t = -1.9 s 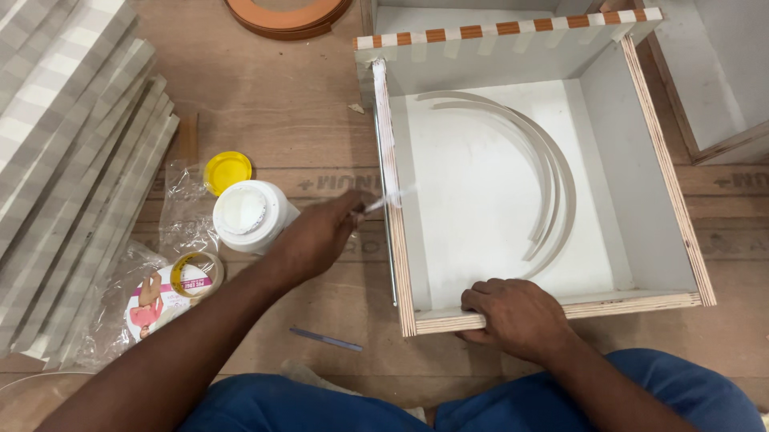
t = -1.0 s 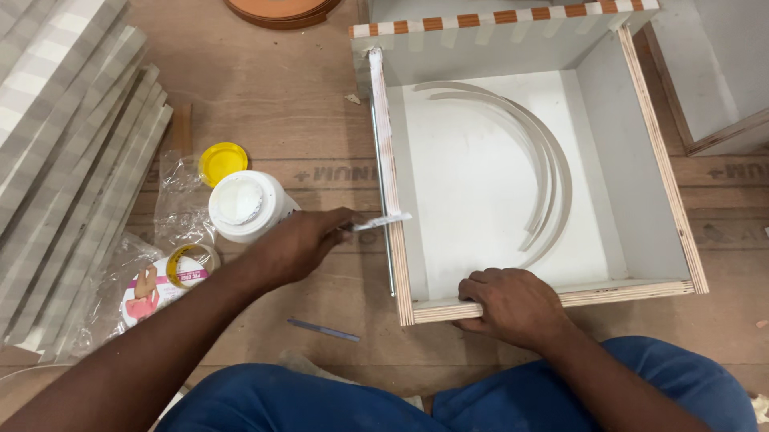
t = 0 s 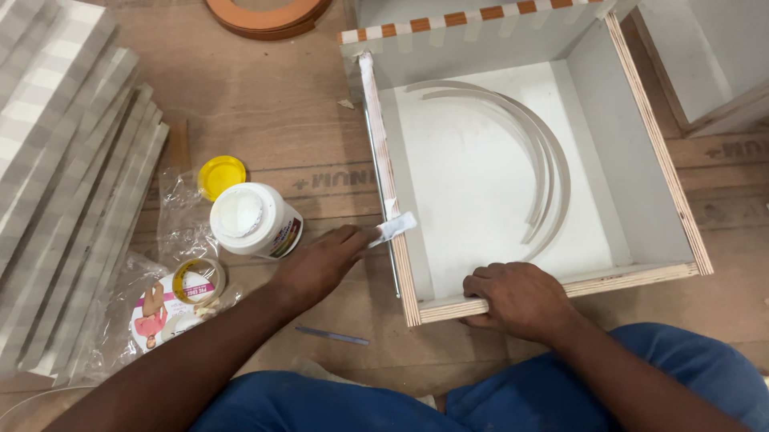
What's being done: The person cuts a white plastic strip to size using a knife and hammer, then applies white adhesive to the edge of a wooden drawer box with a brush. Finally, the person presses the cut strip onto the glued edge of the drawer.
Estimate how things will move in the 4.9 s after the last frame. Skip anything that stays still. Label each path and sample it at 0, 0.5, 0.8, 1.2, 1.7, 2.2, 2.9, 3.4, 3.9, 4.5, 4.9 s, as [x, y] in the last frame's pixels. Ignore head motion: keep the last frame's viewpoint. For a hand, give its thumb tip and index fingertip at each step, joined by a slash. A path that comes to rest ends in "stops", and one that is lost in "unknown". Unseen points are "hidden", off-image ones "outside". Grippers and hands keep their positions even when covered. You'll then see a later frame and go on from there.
flat glue spreader stick: [384, 233] [376, 235] [378, 242] [360, 226] [367, 242] [376, 250] [381, 258] [394, 247] [378, 287] [386, 270] [395, 283]
left hand: [363, 258]/[375, 232] [352, 254]/[357, 238] [366, 249]/[360, 246] [341, 240]/[334, 240] [344, 254]/[340, 245] [360, 263]/[354, 250] [364, 279]/[363, 263] [370, 262]/[368, 247] [350, 291]/[353, 275] [361, 277]/[365, 266] [370, 301]/[369, 284]

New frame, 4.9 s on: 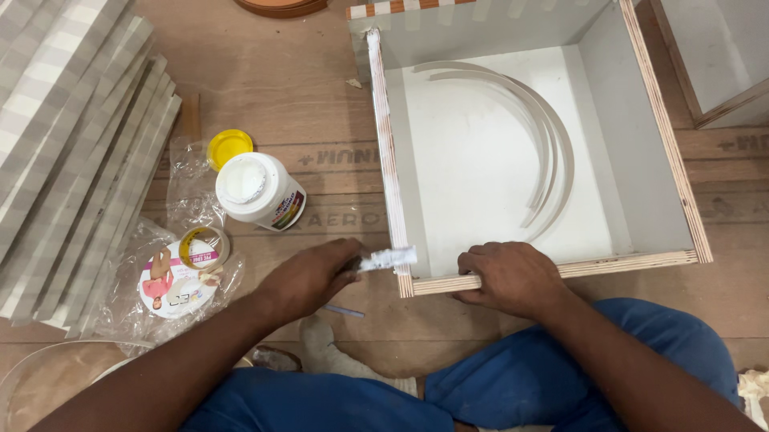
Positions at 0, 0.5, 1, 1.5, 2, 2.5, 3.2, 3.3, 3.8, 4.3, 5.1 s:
flat glue spreader stick: [382, 259] [375, 256] [379, 277] [372, 280] [375, 248] [360, 254] [321, 170] [324, 138] [344, 40] [346, 37] [359, 45]
left hand: [356, 276]/[357, 260] [351, 272]/[355, 258] [348, 296]/[356, 276] [345, 295]/[353, 279] [351, 266]/[358, 247] [332, 245]/[334, 238] [286, 178]/[287, 164] [291, 155]/[289, 145] [328, 55]/[332, 37] [331, 47]/[329, 37] [343, 58]/[346, 47]

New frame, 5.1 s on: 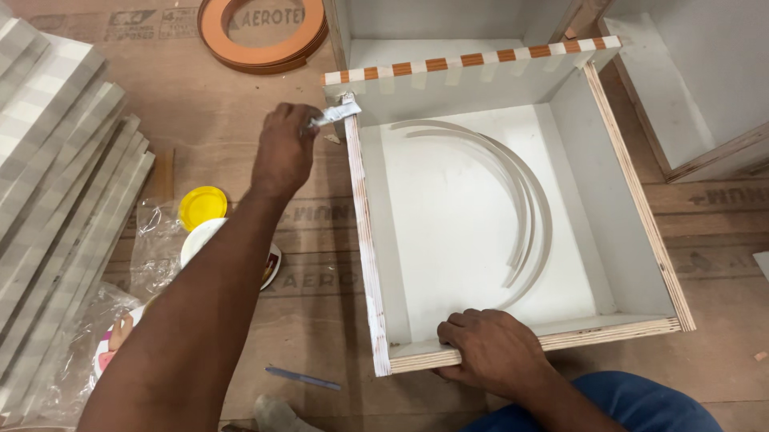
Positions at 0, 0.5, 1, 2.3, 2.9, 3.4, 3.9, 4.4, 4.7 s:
flat glue spreader stick: [332, 115] [351, 132] [338, 126] [341, 202] [184, 255] [190, 259] [174, 267] [153, 265] [171, 292]
left hand: [315, 128]/[319, 117] [326, 136]/[332, 126] [325, 150]/[325, 134] [320, 220]/[329, 209] [155, 251]/[152, 241] [167, 264]/[173, 254] [144, 275]/[149, 274] [130, 285]/[135, 282] [159, 332]/[158, 318]

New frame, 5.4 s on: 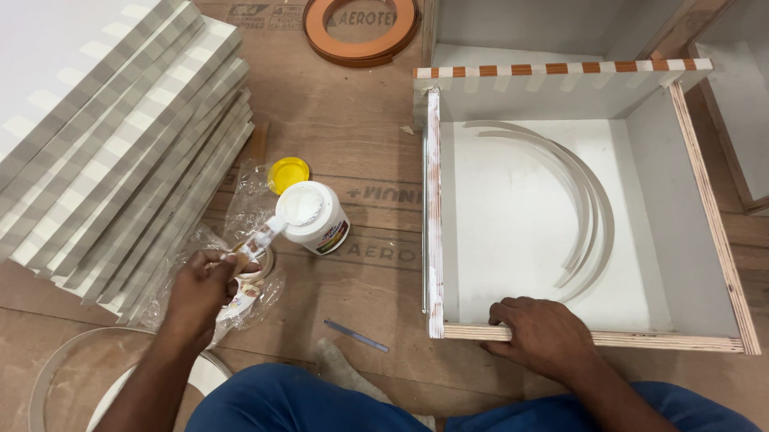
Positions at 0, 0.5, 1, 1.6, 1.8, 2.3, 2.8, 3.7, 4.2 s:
flat glue spreader stick: [255, 244] [347, 156] [417, 120] [405, 166] [415, 107] [419, 141] [403, 182] [409, 192] [419, 152]
left hand: [231, 254]/[234, 255] [326, 179]/[326, 180] [405, 137]/[406, 121] [382, 170]/[390, 157] [398, 123]/[401, 109] [410, 153]/[414, 141] [383, 194]/[385, 181] [394, 203]/[397, 189] [398, 167]/[402, 155]

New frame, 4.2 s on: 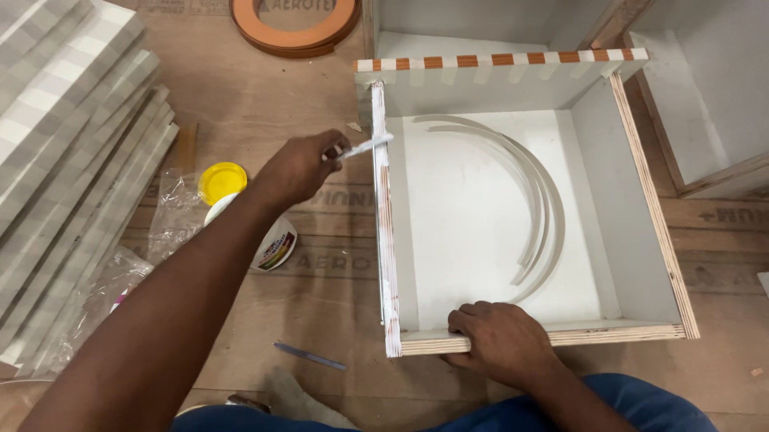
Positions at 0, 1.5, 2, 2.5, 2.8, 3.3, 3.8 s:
flat glue spreader stick: [362, 148] [369, 217] [369, 207] [376, 288] [361, 313] [368, 376] [359, 98]
left hand: [340, 166]/[344, 151] [345, 239]/[348, 224] [344, 227]/[346, 210] [346, 315]/[356, 293] [330, 327]/[346, 303] [322, 377]/[348, 357] [338, 117]/[341, 100]

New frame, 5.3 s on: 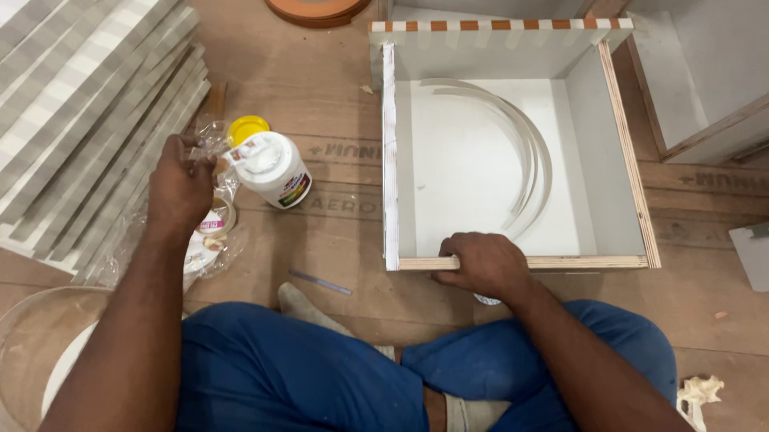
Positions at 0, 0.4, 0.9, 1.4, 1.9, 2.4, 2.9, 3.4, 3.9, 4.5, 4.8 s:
flat glue spreader stick: [232, 156] [232, 156] [235, 161] [237, 164] [253, 170] stops
white plastic edge strip: [530, 125] [530, 125] [530, 125] [530, 125] [530, 125] [530, 125] [530, 125] [530, 125] [535, 129] [521, 124] [411, 149]
left hand: [211, 159]/[198, 144] [203, 164]/[188, 141] [201, 166]/[187, 143] [211, 169]/[197, 147] [231, 182]/[213, 162] [169, 134]/[239, 133] [516, 290]/[469, 203] outside/[707, 193] [566, 183]/[542, 161] [486, 220]/[488, 189] [406, 266]/[409, 250]
right hand: [437, 279]/[449, 257] [432, 280]/[451, 263] [432, 277]/[440, 227] [452, 293]/[454, 251] [450, 285]/[467, 264] [486, 227]/[464, 201] [524, 169]/[469, 146] outside/[750, 184] outside [556, 83]/[537, 75] [416, 77]/[414, 60]

